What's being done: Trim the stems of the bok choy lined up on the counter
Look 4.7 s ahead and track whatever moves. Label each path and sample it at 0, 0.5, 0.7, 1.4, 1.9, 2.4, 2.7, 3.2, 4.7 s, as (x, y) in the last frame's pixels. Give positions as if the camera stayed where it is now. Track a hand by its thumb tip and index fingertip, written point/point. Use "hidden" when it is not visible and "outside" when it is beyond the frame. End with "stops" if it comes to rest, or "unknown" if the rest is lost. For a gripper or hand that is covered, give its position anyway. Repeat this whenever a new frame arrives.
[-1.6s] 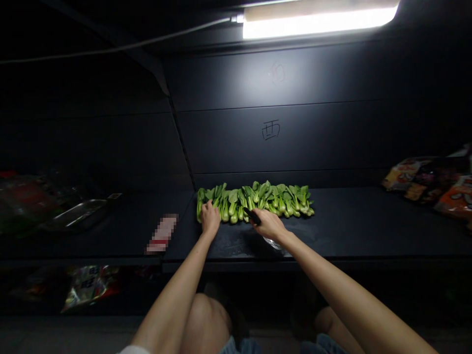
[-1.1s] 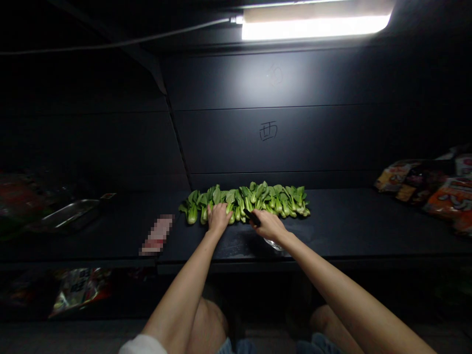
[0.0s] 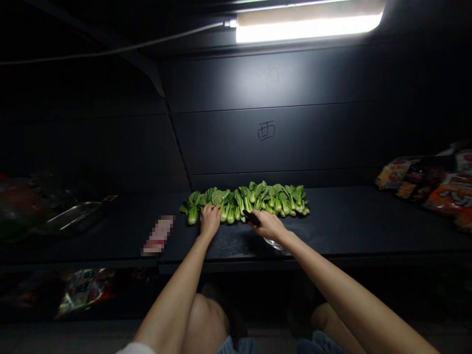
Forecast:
clear spray bottle with black nozzle: (265, 231) (268, 229) (271, 228) (281, 228) (284, 229) (284, 230) (285, 230) (287, 229) (292, 228)
left hand: (219, 211)/(221, 207) (222, 212)/(222, 207) (223, 211)/(223, 207) (252, 207)/(238, 198) (245, 205)/(236, 198) (232, 201)/(229, 196) (243, 211)/(241, 198) (248, 209)/(242, 199) (235, 200)/(227, 193)
right hand: (251, 223)/(251, 218) (253, 220)/(253, 215) (256, 219)/(257, 215) (267, 217)/(267, 212) (271, 219)/(271, 215) (270, 219)/(270, 214) (270, 220)/(270, 215) (272, 219)/(270, 212) (277, 218)/(276, 214)

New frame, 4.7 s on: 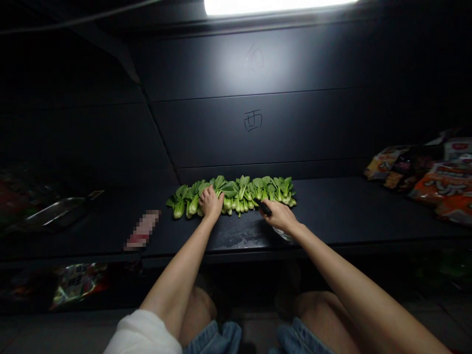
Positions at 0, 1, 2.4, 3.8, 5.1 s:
clear spray bottle with black nozzle: (276, 220) (282, 221) (291, 222) (303, 220) (310, 225)
left hand: (221, 194)/(214, 186) (238, 192)/(234, 182) (251, 201)/(248, 190) (266, 200)/(264, 192) (255, 202)/(253, 191)
right hand: (262, 211)/(261, 206) (267, 209)/(266, 204) (276, 211)/(274, 206) (288, 209)/(285, 201) (294, 214)/(293, 210)

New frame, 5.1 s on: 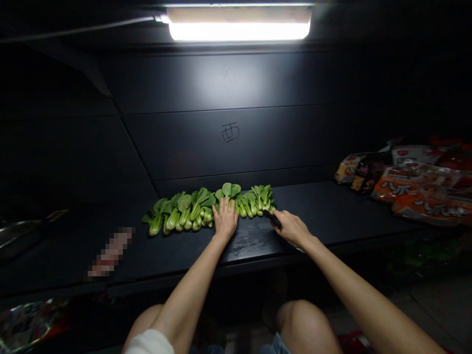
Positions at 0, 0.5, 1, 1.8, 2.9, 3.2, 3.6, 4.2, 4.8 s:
clear spray bottle with black nozzle: (288, 232) (296, 231) (307, 228) (307, 229) (290, 232) (279, 233) (275, 235) (276, 234) (270, 233)
green bok choy head: (226, 197) (227, 197) (227, 197) (227, 197) (227, 197) (227, 197) (231, 197) (230, 205) (230, 206)
green bok choy head: (265, 199) (265, 199) (271, 197) (281, 202) stops
left hand: (236, 212)/(234, 201) (247, 208)/(245, 198) (272, 209)/(270, 199) (272, 212)/(275, 204) (225, 213)/(232, 202) (222, 216)/(223, 207) (231, 219)/(232, 202) (230, 216)/(234, 206) (233, 224)/(228, 226)
right hand: (273, 222)/(272, 218) (282, 218)/(281, 216) (292, 215)/(290, 213) (293, 216)/(291, 212) (275, 219)/(274, 215) (265, 223)/(263, 217) (261, 225)/(259, 218) (263, 223)/(260, 216) (256, 223)/(254, 216)

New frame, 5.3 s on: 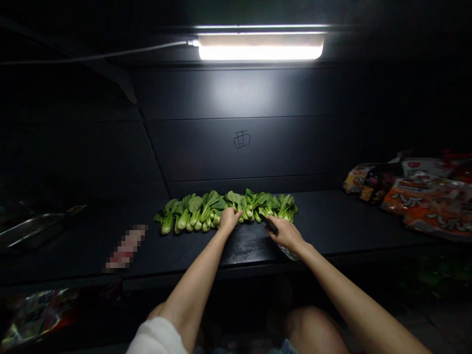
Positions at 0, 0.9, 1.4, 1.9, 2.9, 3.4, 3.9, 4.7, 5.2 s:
clear spray bottle with black nozzle: (281, 238) (265, 238) (263, 238) (261, 238) (257, 239) (269, 237) (284, 237) (299, 236) (299, 236)
green bok choy head: (238, 206) (221, 211) (221, 211) hidden hidden hidden hidden hidden hidden
left hand: (242, 211)/(238, 215) (209, 218)/(208, 209) (209, 216)/(208, 209) (207, 212)/(207, 207) (206, 222)/(206, 210) (214, 220)/(214, 209) (219, 219)/(220, 208) (248, 215)/(247, 203) (261, 223)/(267, 212)
right hand: (268, 227)/(265, 220) (251, 228)/(250, 223) (248, 229)/(247, 223) (248, 229)/(247, 224) (244, 229)/(243, 226) (256, 227)/(255, 222) (271, 225)/(269, 219) (284, 221)/(283, 218) (284, 225)/(283, 221)

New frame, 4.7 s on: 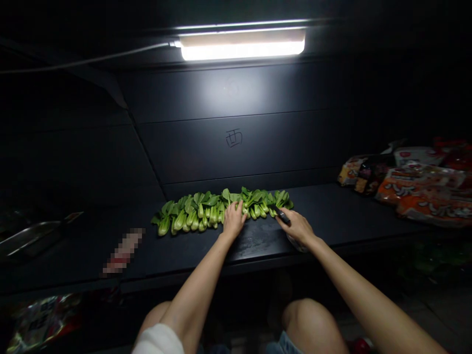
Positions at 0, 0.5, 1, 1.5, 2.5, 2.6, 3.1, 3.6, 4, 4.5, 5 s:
clear spray bottle with black nozzle: (294, 231) (294, 231) (292, 233) (276, 235) (258, 236) (257, 236) (250, 235) (242, 235) (240, 236) (233, 236) (226, 238)
left hand: (244, 213)/(242, 201) (256, 220)/(262, 209) (230, 220)/(236, 211) (214, 223)/(220, 213) (211, 232)/(211, 216) (211, 232)/(211, 216) (206, 230)/(209, 217) (196, 228)/(196, 219) (195, 228)/(195, 218) (192, 228)/(191, 219) (192, 229)/(190, 219)
right hand: (278, 217)/(277, 215) (278, 221)/(277, 217) (278, 223)/(276, 217) (261, 226)/(259, 220) (242, 228)/(241, 222) (241, 228)/(239, 222) (235, 230)/(235, 224) (227, 229)/(228, 223) (226, 231)/(227, 226) (217, 229)/(219, 225) (211, 232)/(212, 227)

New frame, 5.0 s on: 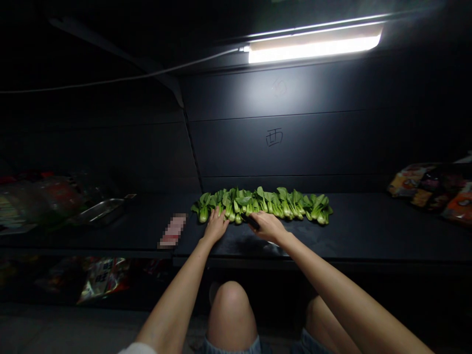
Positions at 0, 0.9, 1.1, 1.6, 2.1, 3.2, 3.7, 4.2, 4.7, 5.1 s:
clear spray bottle with black nozzle: (265, 232) (262, 231) (263, 232) (273, 231) (288, 230) (306, 232) (313, 236) (326, 239) (339, 239) (346, 241)
left hand: (227, 220)/(225, 210) (226, 222)/(226, 211) (226, 222)/(226, 211) (226, 221)/(225, 210) (237, 214)/(236, 203) (249, 217)/(250, 206) (253, 218)/(255, 207) (258, 218)/(259, 207) (262, 219)/(264, 209) (271, 224)/(273, 214)
right hand: (251, 224)/(251, 220) (247, 223)/(247, 218) (249, 223)/(249, 220) (260, 221)/(260, 218) (275, 221)/(273, 217) (291, 221)/(289, 216) (298, 225)/(296, 219) (308, 225)/(306, 220) (322, 224)/(320, 221) (328, 225)/(327, 221)

